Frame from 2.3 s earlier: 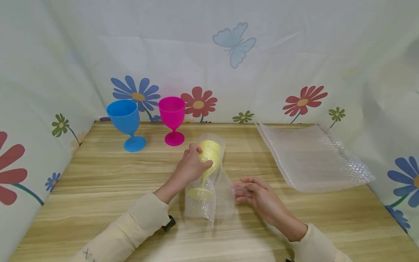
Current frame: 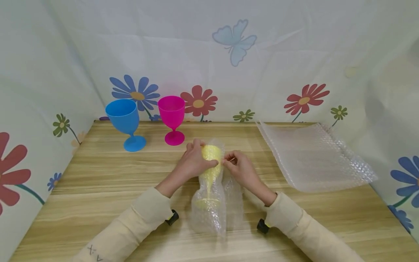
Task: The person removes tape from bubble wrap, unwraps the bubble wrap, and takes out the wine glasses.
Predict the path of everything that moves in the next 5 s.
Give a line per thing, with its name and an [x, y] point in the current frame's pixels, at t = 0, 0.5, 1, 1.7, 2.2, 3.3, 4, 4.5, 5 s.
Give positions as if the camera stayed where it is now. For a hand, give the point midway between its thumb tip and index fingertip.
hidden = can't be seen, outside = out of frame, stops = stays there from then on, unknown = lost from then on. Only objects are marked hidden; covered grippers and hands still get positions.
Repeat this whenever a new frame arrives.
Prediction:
yellow plastic wine glass: [210, 172] [211, 176] [214, 177] [216, 177] [214, 176] [205, 176] [202, 177] stops
clear bubble wrap sheet: [213, 189] [216, 193] [218, 194] [219, 194] [218, 194] [211, 194] stops
left hand: [207, 153] [209, 157] [211, 159] [213, 160] [211, 160] [204, 162] [202, 163] [205, 164] [205, 165]
right hand: [218, 161] [216, 158] [214, 161] [218, 158] [219, 156] [216, 151] [222, 151] [229, 160] [223, 182]

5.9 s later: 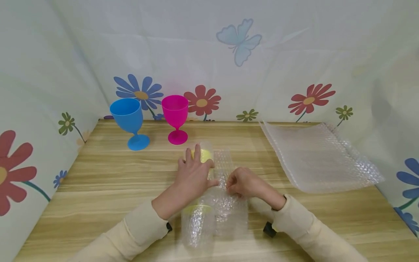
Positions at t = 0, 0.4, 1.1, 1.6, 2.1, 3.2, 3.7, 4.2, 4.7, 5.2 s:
yellow plastic wine glass: [201, 177] [196, 177] [191, 177] [186, 177] [182, 178] [166, 178] [158, 178] [152, 178] [146, 178] [145, 179]
clear bubble wrap sheet: [212, 196] [213, 196] [211, 196] [209, 196] [206, 196] [199, 198] stops
left hand: [211, 172] [201, 171] [198, 172] [190, 172] [181, 172] [166, 171] [153, 172] [152, 172] [144, 169] [144, 163]

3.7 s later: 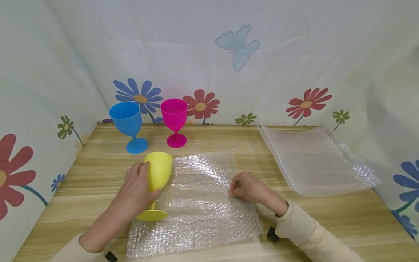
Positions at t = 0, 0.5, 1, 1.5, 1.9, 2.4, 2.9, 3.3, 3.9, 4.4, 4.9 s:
yellow plastic wine glass: [156, 181] [151, 181] [145, 182] [144, 182] [140, 182] [141, 182] [133, 175] [121, 168] [104, 154] [104, 144] [113, 142]
left hand: [152, 175] [151, 175] [143, 172] [143, 167] [136, 166] [144, 162] [131, 157] [117, 152] [96, 141] [99, 133] [109, 133]

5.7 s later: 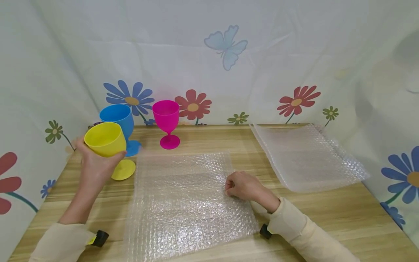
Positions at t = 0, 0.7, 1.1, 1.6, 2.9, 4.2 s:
clear bubble wrap sheet: [187, 202] [187, 201] [187, 201] [201, 193] [266, 140] [308, 152]
right hand: [223, 191] [223, 191] [224, 189] [232, 176] [304, 128] [332, 142]

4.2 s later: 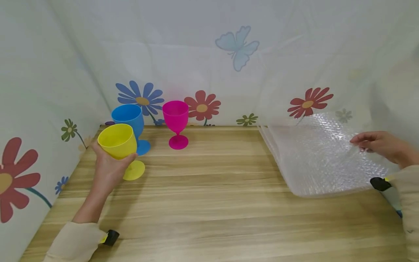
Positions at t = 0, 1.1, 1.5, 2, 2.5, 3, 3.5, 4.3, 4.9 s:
clear bubble wrap sheet: [319, 154] [315, 161] stops
right hand: [345, 144] [332, 150] [332, 151] [328, 154] [327, 156] stops

